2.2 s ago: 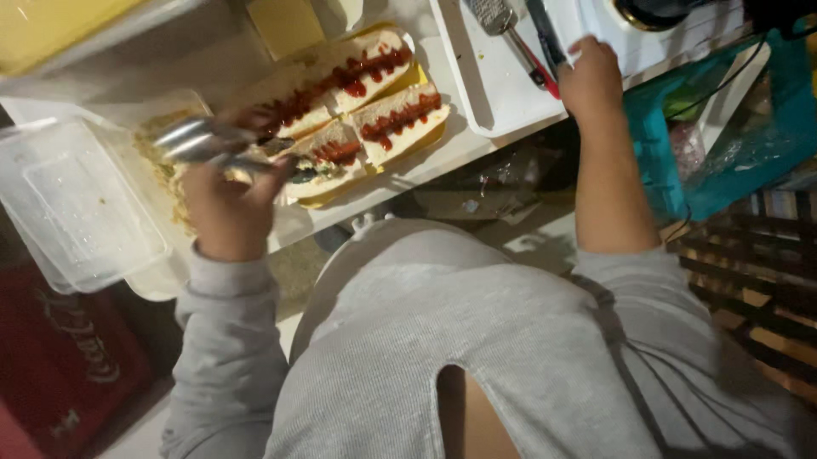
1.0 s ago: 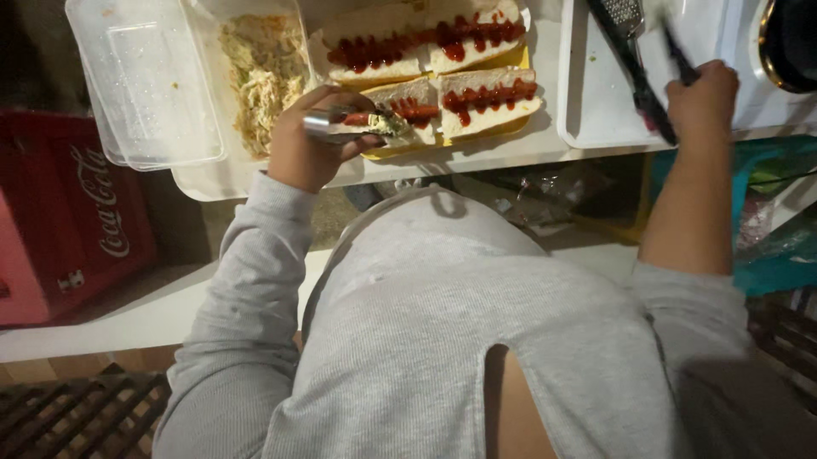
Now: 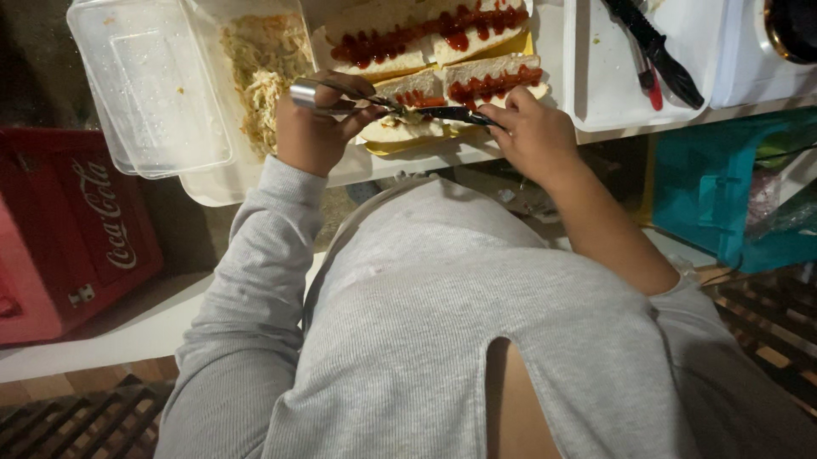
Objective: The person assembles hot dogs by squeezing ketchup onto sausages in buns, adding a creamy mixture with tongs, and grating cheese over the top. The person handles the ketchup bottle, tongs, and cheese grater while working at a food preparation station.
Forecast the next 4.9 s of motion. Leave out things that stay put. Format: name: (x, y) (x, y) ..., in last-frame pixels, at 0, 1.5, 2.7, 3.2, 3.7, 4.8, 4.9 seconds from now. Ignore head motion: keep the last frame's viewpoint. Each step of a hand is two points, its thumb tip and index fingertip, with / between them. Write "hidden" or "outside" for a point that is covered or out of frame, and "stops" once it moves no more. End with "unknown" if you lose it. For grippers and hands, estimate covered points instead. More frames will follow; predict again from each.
metal tongs: (342, 99) (311, 93) (311, 64) (376, 48) (458, 33) (107, 105) (144, 121)
small black knife: (457, 115) (452, 135) (408, 151) (496, 122) (532, 119) (367, 87) (340, 88)
left hand: (380, 105)/(366, 90) (352, 93)/(335, 77) (346, 77)/(330, 56) (409, 66)/(394, 46) (482, 54)/(466, 32) (170, 113)/(124, 82) (194, 126)/(159, 92)
right hand: (490, 131)/(482, 112) (479, 148)/(475, 129) (427, 172)/(432, 159) (512, 142)/(515, 124) (547, 139)/(551, 120) (396, 107)/(391, 85) (370, 109)/(363, 85)

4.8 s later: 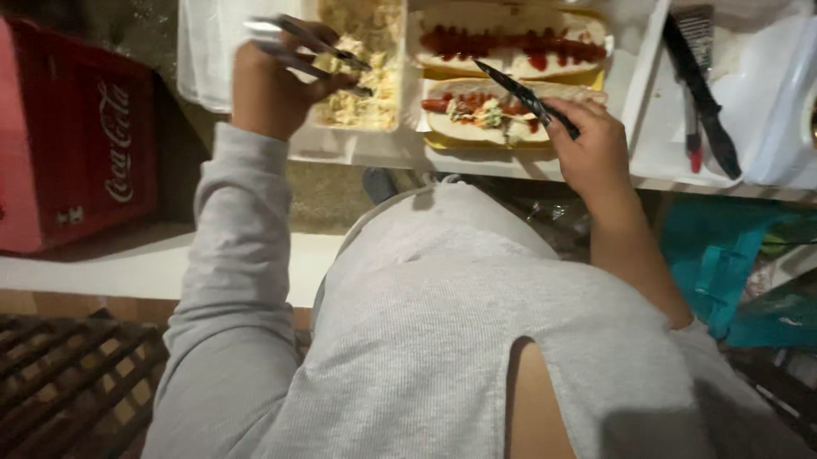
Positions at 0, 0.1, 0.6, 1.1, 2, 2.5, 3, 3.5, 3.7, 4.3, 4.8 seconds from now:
metal tongs: (306, 54) (319, 75) (331, 49) (327, 25) (423, 27) (615, 80) (603, 76) (590, 83) (580, 85) (603, 98) (586, 95)
small black knife: (527, 98) (504, 93) (497, 107) (499, 111) (650, 125) (650, 161) (643, 141) (654, 151) (646, 146) (667, 152) (656, 153)
left hand: (353, 76)/(333, 36) (359, 92)/(346, 53) (356, 77)/(346, 35) (353, 48)/(342, 20) (470, 53)/(461, 25) (630, 111)/(631, 70) (626, 112)/(629, 71) (615, 114)/(622, 72) (607, 121)/(614, 76) (620, 125)/(628, 86) (607, 126)/(613, 84)
right hand: (550, 125)/(552, 103) (527, 120)/(528, 97) (513, 132)/(516, 110) (516, 136)/(518, 114) (658, 158)/(670, 136) (657, 178)/(664, 168) (658, 172)/(664, 158) (665, 176)/(671, 161) (660, 174)/(665, 161) (674, 175)/(681, 160) (670, 178)/(676, 162)

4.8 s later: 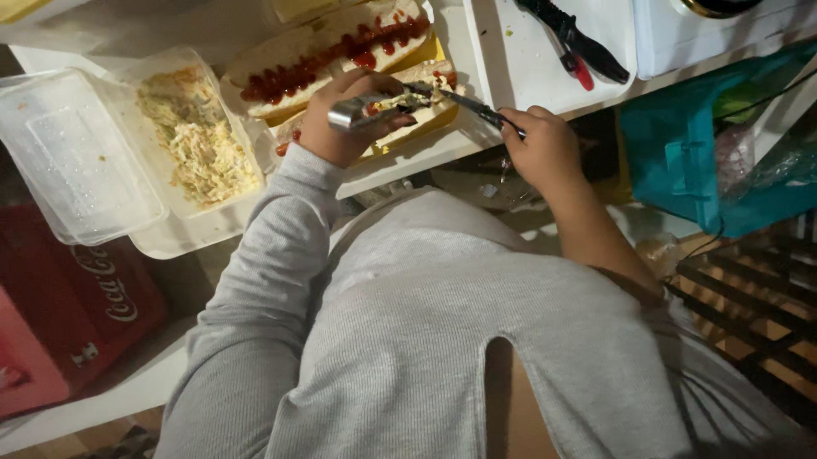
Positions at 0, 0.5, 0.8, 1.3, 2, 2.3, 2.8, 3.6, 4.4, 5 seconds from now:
metal tongs: (375, 106) (237, 148) (108, 230) (121, 247) (98, 126) (71, 141) (43, 157) (108, 177) (19, 199) (147, 103)
small black knife: (483, 112) (461, 116) (416, 119) (235, 154) (291, 142) (307, 139) (303, 134) (301, 131) (293, 130) (332, 91)
left hand: (410, 121)/(390, 86) (293, 131)/(252, 114) (172, 200)/(120, 201) (161, 235)/(113, 215) (132, 123)/(95, 106) (115, 143)/(80, 126) (88, 154)/(67, 150) (141, 178)/(100, 160) (71, 185)/(29, 182) (193, 102)/(155, 91)
right hand: (504, 128)/(503, 111) (482, 130)/(478, 113) (438, 129)/(432, 114) (266, 166)/(253, 142) (313, 160)/(308, 135) (330, 158)/(323, 134) (327, 153)/(318, 129) (326, 149)/(318, 125) (322, 147)/(312, 123) (342, 107)/(336, 86)

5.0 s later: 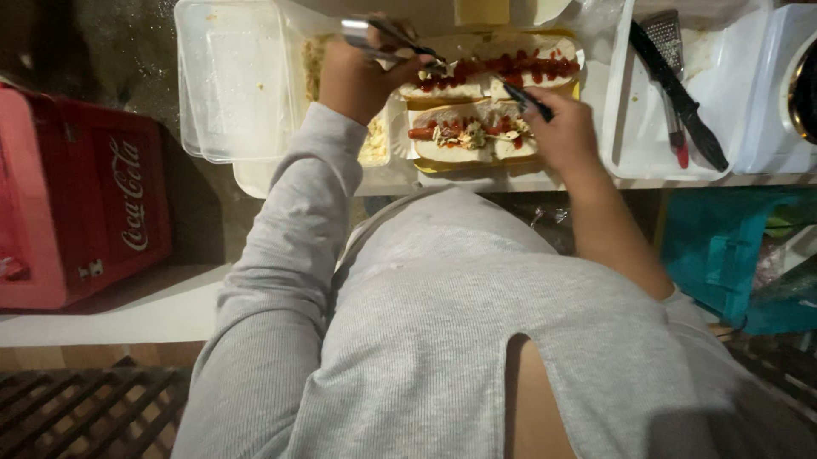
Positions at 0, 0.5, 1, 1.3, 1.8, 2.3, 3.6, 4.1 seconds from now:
metal tongs: (391, 46) (406, 50) (390, 56) (373, 51) (394, 57) (427, 41) (301, 87) (265, 80)
small black knife: (521, 96) (489, 97) (493, 94) (489, 104) (488, 102) (497, 105) (484, 111) (496, 106)
left hand: (426, 60)/(404, 38) (439, 63)/(418, 35) (423, 66)/(404, 31) (412, 58)/(389, 29) (427, 68)/(410, 40) (442, 61)/(430, 35) (328, 103)/(313, 85) (306, 86)/(287, 68)
right hand: (524, 113)/(525, 93) (500, 112)/(499, 96) (506, 111)/(503, 96) (500, 120)/(497, 107) (500, 117)/(500, 100) (507, 120)/(509, 102) (495, 126)/(496, 106) (507, 121)/(506, 100)

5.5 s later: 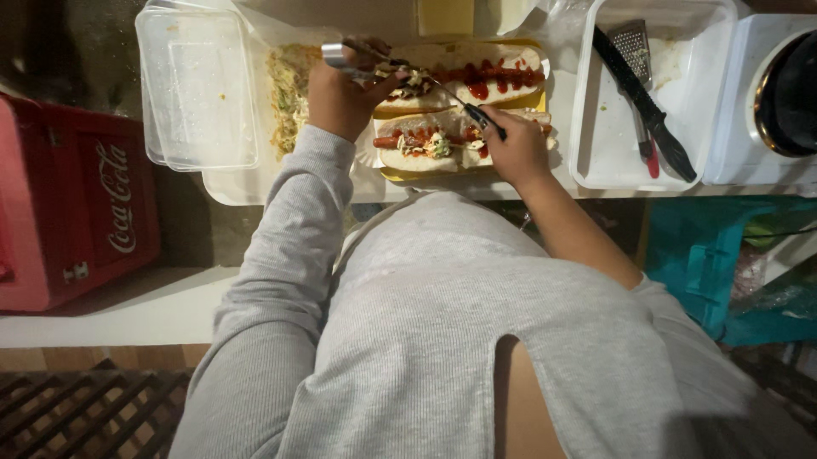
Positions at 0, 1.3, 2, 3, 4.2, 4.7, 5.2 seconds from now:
metal tongs: (368, 64) (375, 80) (385, 82) (274, 118) (339, 64) (458, 44) (447, 60)
small black knife: (472, 111) (476, 99) (484, 105) (475, 117) (571, 106) (558, 96) (545, 90)
left hand: (404, 74)/(384, 49) (401, 90)/(384, 64) (409, 91)/(393, 64) (306, 129)/(287, 107) (383, 71)/(362, 54) (488, 60)/(473, 35) (479, 68)/(464, 41)
right hand: (487, 130)/(486, 106) (491, 122)/(488, 99) (499, 121)/(495, 100) (479, 126)/(479, 105) (571, 115)/(574, 91) (566, 114)/(570, 92) (554, 107)/(554, 86)

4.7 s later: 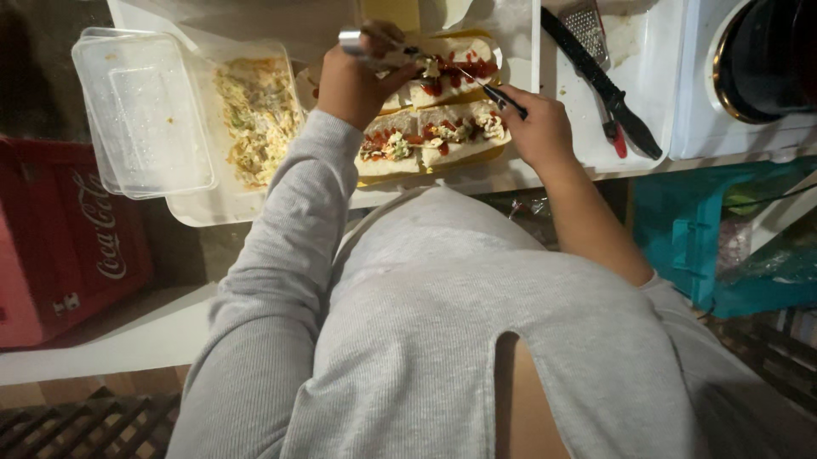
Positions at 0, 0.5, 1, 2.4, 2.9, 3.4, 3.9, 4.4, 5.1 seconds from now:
metal tongs: (383, 52) (376, 69) (378, 74) (164, 125) (233, 139) (231, 147) (201, 140) (185, 109) (430, 47)
small black knife: (493, 92) (480, 88) (485, 85) (486, 88) (476, 96) (481, 98) (483, 98) (513, 93) (532, 88)
left hand: (416, 66)/(396, 42) (409, 74)/(389, 49) (408, 82)/(388, 57) (233, 125)/(188, 97) (267, 150)/(243, 122) (267, 156)/(236, 125) (243, 140)/(212, 132) (244, 98)/(207, 88) (460, 69)/(445, 32)
right hand: (503, 109)/(504, 87) (491, 103)/(489, 83) (497, 99)/(495, 82) (496, 101)/(493, 79) (482, 106)/(482, 85) (487, 108)/(486, 87) (488, 108)/(483, 87) (518, 104)/(516, 81) (540, 104)/(543, 80)

